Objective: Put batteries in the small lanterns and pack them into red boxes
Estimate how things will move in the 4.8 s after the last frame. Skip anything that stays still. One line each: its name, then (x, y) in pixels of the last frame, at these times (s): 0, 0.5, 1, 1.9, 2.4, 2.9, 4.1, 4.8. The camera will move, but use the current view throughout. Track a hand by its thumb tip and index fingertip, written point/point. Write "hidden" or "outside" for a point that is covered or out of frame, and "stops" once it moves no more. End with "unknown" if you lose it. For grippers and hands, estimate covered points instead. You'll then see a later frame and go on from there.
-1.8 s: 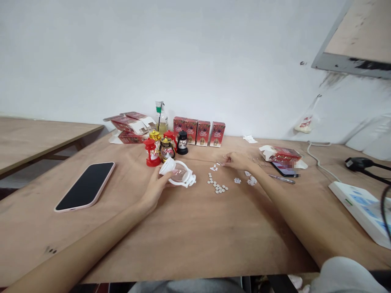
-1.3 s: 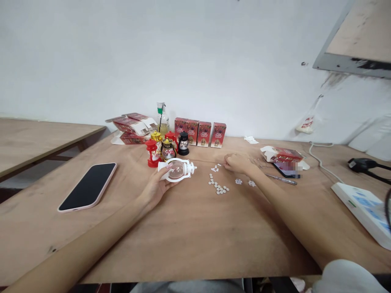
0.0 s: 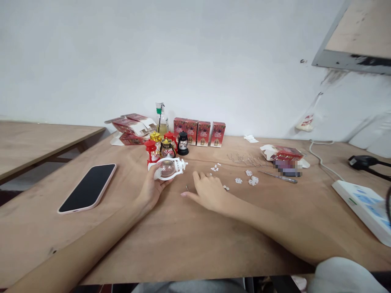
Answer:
white mini lantern: (167, 168) (167, 169) (168, 169) (172, 174) (173, 174) stops
left hand: (162, 164)/(166, 162) (161, 164)/(164, 162) (161, 163)/(165, 162) (170, 167)/(176, 165) stops
right hand: (182, 193)/(194, 180) (187, 193)/(189, 179) (182, 200)/(184, 174) (190, 187)/(195, 172) stops

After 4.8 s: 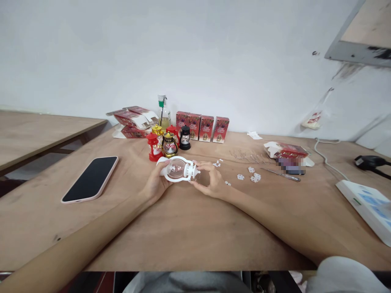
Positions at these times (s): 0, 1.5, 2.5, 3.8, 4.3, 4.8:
white mini lantern: (177, 169) (195, 166) stops
left hand: (171, 162)/(177, 161) (197, 177)/(190, 169) (135, 133)/(137, 129) (132, 134)/(135, 126) (131, 135)/(134, 122) (147, 119)/(130, 81)
right hand: (192, 183)/(196, 169) (195, 173)/(189, 169) unknown

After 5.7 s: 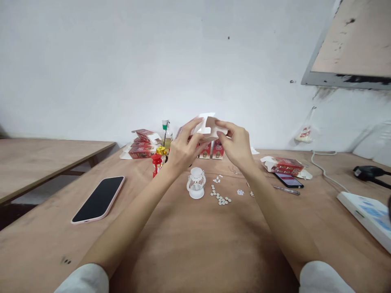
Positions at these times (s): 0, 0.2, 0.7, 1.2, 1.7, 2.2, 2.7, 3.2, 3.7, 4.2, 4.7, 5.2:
white mini lantern: (196, 184) (196, 184) (196, 184) (196, 184) (196, 184) (196, 184) (196, 184) (196, 184) (196, 184) (196, 184) (196, 184) (178, 148)
red cardboard lantern box: (204, 130) (192, 135) (199, 139) (196, 138) (195, 146) (195, 148) (200, 149) (198, 154) (212, 154) (220, 135) (210, 140) (183, 177)
left hand: (207, 142)/(205, 138) (207, 145)/(212, 146) (210, 150)/(208, 137) (204, 139)/(203, 128) (207, 153)/(209, 139) (210, 155)/(211, 142) (215, 160)/(214, 139) (205, 164)/(197, 147) (221, 166)/(222, 145) (215, 168)/(218, 136) (204, 185)/(194, 178) (176, 140)/(172, 139)
right hand: (221, 133)/(212, 127) (217, 135)/(213, 128) (217, 140)/(208, 127) (218, 132)/(212, 126) (207, 147)/(213, 134) (207, 151)/(210, 134) (204, 154)/(208, 138) (204, 137)/(200, 136) (220, 123)/(212, 132) (231, 122)/(233, 109) (213, 135)/(211, 131) (181, 170)/(178, 167)

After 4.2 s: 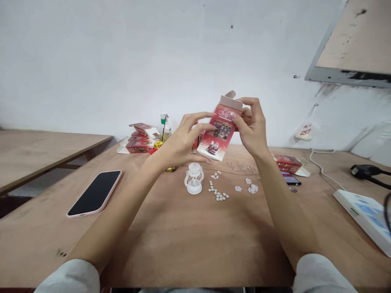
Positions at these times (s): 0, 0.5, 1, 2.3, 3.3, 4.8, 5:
white mini lantern: (194, 179) (194, 179) (176, 142) (178, 146) (180, 151) hidden hidden
red cardboard lantern box: (220, 129) (210, 135) (181, 172) stops
left hand: (214, 163)/(217, 130) (202, 181)/(192, 173) (174, 134)/(170, 133) (181, 138)/(180, 129) (183, 142)/(178, 138) (182, 137)/(182, 130) (181, 141)/(174, 147)
right hand: (232, 116)/(234, 103) (212, 130)/(210, 126) (179, 166)/(176, 162) (182, 162)/(191, 146) (183, 158)/(190, 154) (179, 156)/(182, 150) (180, 154)/(184, 155)

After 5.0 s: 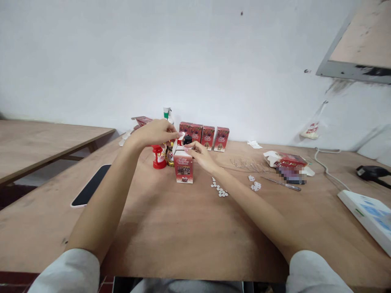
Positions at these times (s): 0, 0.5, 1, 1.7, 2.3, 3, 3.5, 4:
red cardboard lantern box: (184, 167) (183, 169) (183, 170) (236, 144) (234, 144) (232, 142) (230, 142) hidden
black and gold round lantern: (170, 156) (170, 156) (170, 156) (170, 156) (170, 156) (174, 155) (184, 144) (224, 115)
left hand: (184, 136)/(177, 142) (187, 149)/(185, 147) (185, 157)/(190, 147) (184, 151)/(180, 142) (182, 146)/(179, 137) (178, 150)/(177, 142) (182, 141)/(183, 137) (208, 126)/(207, 129)
right hand: (183, 149)/(186, 150) (179, 164)/(181, 150) (179, 174)/(177, 149) (234, 150)/(238, 136) (234, 149)/(242, 136) (233, 144)/(234, 147) (224, 138)/(228, 130) (211, 128)/(208, 110)

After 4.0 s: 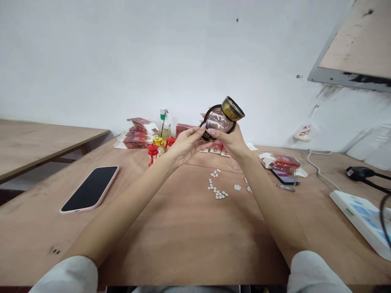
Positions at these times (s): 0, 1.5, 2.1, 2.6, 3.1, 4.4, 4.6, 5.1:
black and gold round lantern: (221, 120) (216, 177) (210, 190) (212, 187) (213, 187) (212, 189) stops
left hand: (204, 128)/(204, 131) (195, 178)/(197, 182) (202, 185)/(207, 187) (204, 187)/(208, 188) (205, 188)/(212, 182) (202, 185)/(204, 187) (204, 188)/(208, 189) (206, 189)/(207, 190)
right hand: (208, 131)/(205, 113) (206, 184)/(208, 168) (206, 193)/(201, 176) (205, 192)/(203, 175) (204, 193)/(202, 176) stops

